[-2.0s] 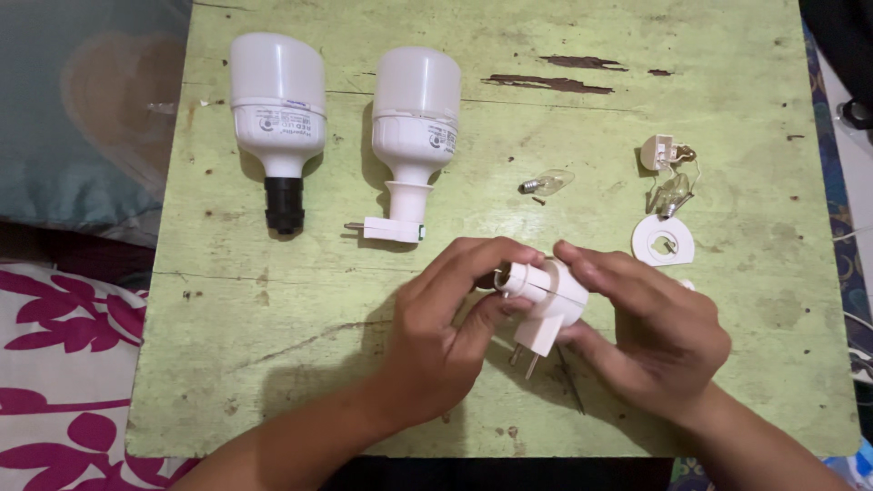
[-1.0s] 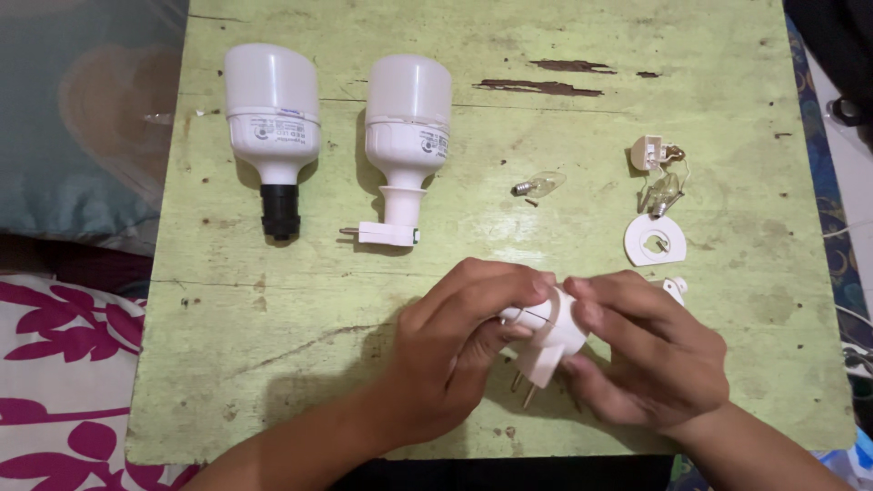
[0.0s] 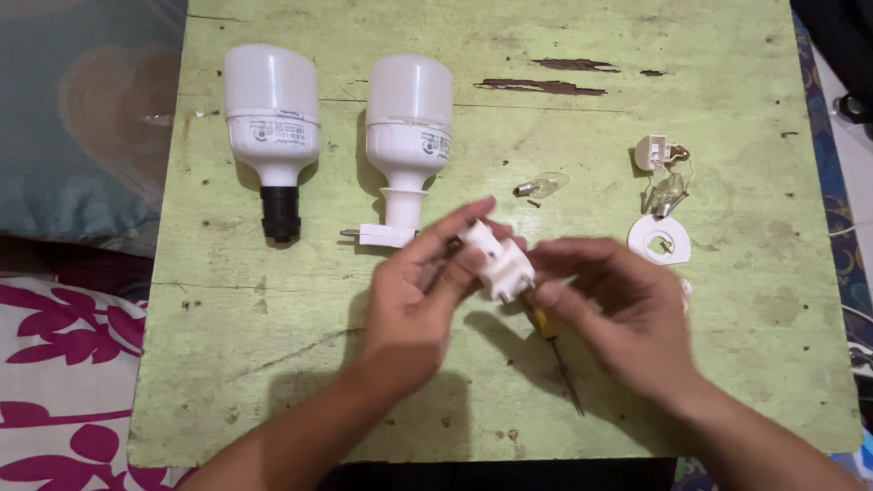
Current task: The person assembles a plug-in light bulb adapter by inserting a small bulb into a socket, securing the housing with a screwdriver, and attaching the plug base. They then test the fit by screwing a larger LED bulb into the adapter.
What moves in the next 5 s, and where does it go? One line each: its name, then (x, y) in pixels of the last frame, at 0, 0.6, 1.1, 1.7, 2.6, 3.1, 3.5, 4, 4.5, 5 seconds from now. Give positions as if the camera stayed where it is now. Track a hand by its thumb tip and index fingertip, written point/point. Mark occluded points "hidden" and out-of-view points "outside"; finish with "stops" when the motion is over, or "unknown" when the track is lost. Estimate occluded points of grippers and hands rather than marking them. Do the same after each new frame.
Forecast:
white plug-in socket adapter housing: (499, 265) (471, 242) (487, 244) (508, 261) (513, 254) (518, 259) (518, 258) (517, 263) (489, 283) (502, 262)
small dark screw: (533, 203) (530, 205) (534, 234) hidden hidden hidden hidden hidden hidden hidden
left hand: (481, 254)/(491, 204) (447, 228)/(473, 193) (464, 232)/(480, 197) (489, 257)/(490, 214) (499, 274)/(499, 211) (501, 279)/(507, 212) (503, 275)/(506, 212) (494, 270)/(504, 222) (485, 281)/(484, 247) (505, 286)/(513, 220)
right hand: (543, 294)/(540, 252) (545, 231)/(541, 224) (551, 243)/(561, 236) (526, 286)/(526, 248) (543, 277)/(532, 247) (552, 278)/(541, 251) (550, 280)/(539, 250) (555, 281)/(538, 250) (515, 305)/(499, 279) (530, 297)/(522, 264)

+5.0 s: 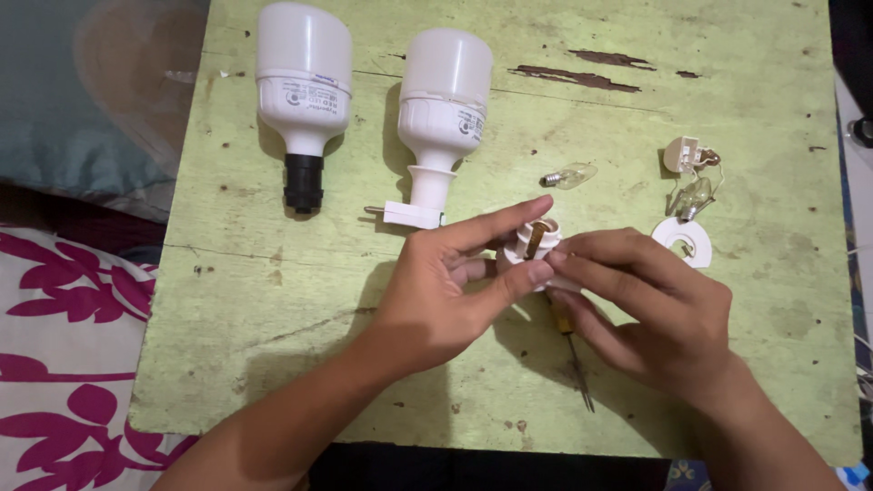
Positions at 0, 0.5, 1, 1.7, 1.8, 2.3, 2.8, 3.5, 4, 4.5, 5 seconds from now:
white plug-in socket adapter housing: (536, 250) (541, 259) (552, 262) (553, 265) (551, 265) (548, 265) (545, 260) (545, 250) (556, 292) (565, 363) (563, 382)
left hand: (540, 274)/(551, 208) (532, 256)/(523, 228) (526, 245)/(529, 243) (530, 250)/(526, 249) (534, 265)/(523, 252) (540, 281)/(530, 237) (545, 289)/(533, 231) (534, 278)/(547, 212) (551, 317)/(544, 247) (559, 397)/(555, 315) (535, 404)/(538, 335)
right hand: (559, 289)/(559, 253) (568, 285)/(555, 253) (596, 256)/(565, 240) (591, 257)/(560, 247) (585, 257)/(559, 243) (580, 267)/(553, 248) (577, 280)/(559, 250) (564, 283)/(554, 242) (585, 333)/(584, 295) (601, 404)/(601, 371) (604, 422)/(598, 382)

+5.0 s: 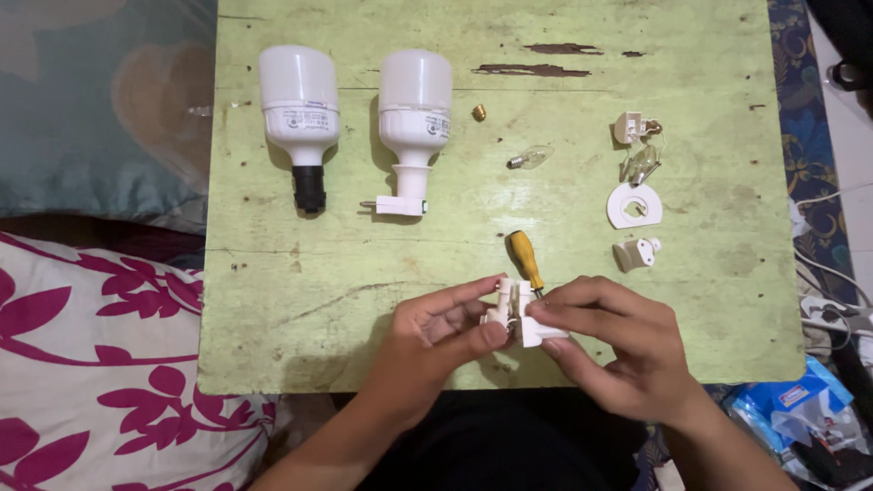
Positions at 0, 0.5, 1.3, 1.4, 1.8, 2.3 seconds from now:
white plug-in socket adapter housing: (518, 314) (507, 311) (500, 294) (501, 290) (505, 240) (509, 191)
left hand: (497, 332)/(504, 283) (498, 332)/(500, 287) (496, 322)/(497, 275) (499, 313)/(498, 267) (503, 267)/(500, 225) (500, 216)/(501, 181)
right hand: (550, 341)/(538, 307) (538, 334)/(525, 306) (526, 319)/(519, 290) (524, 312)/(519, 285) (528, 263)/(523, 233) (536, 216)/(526, 180)

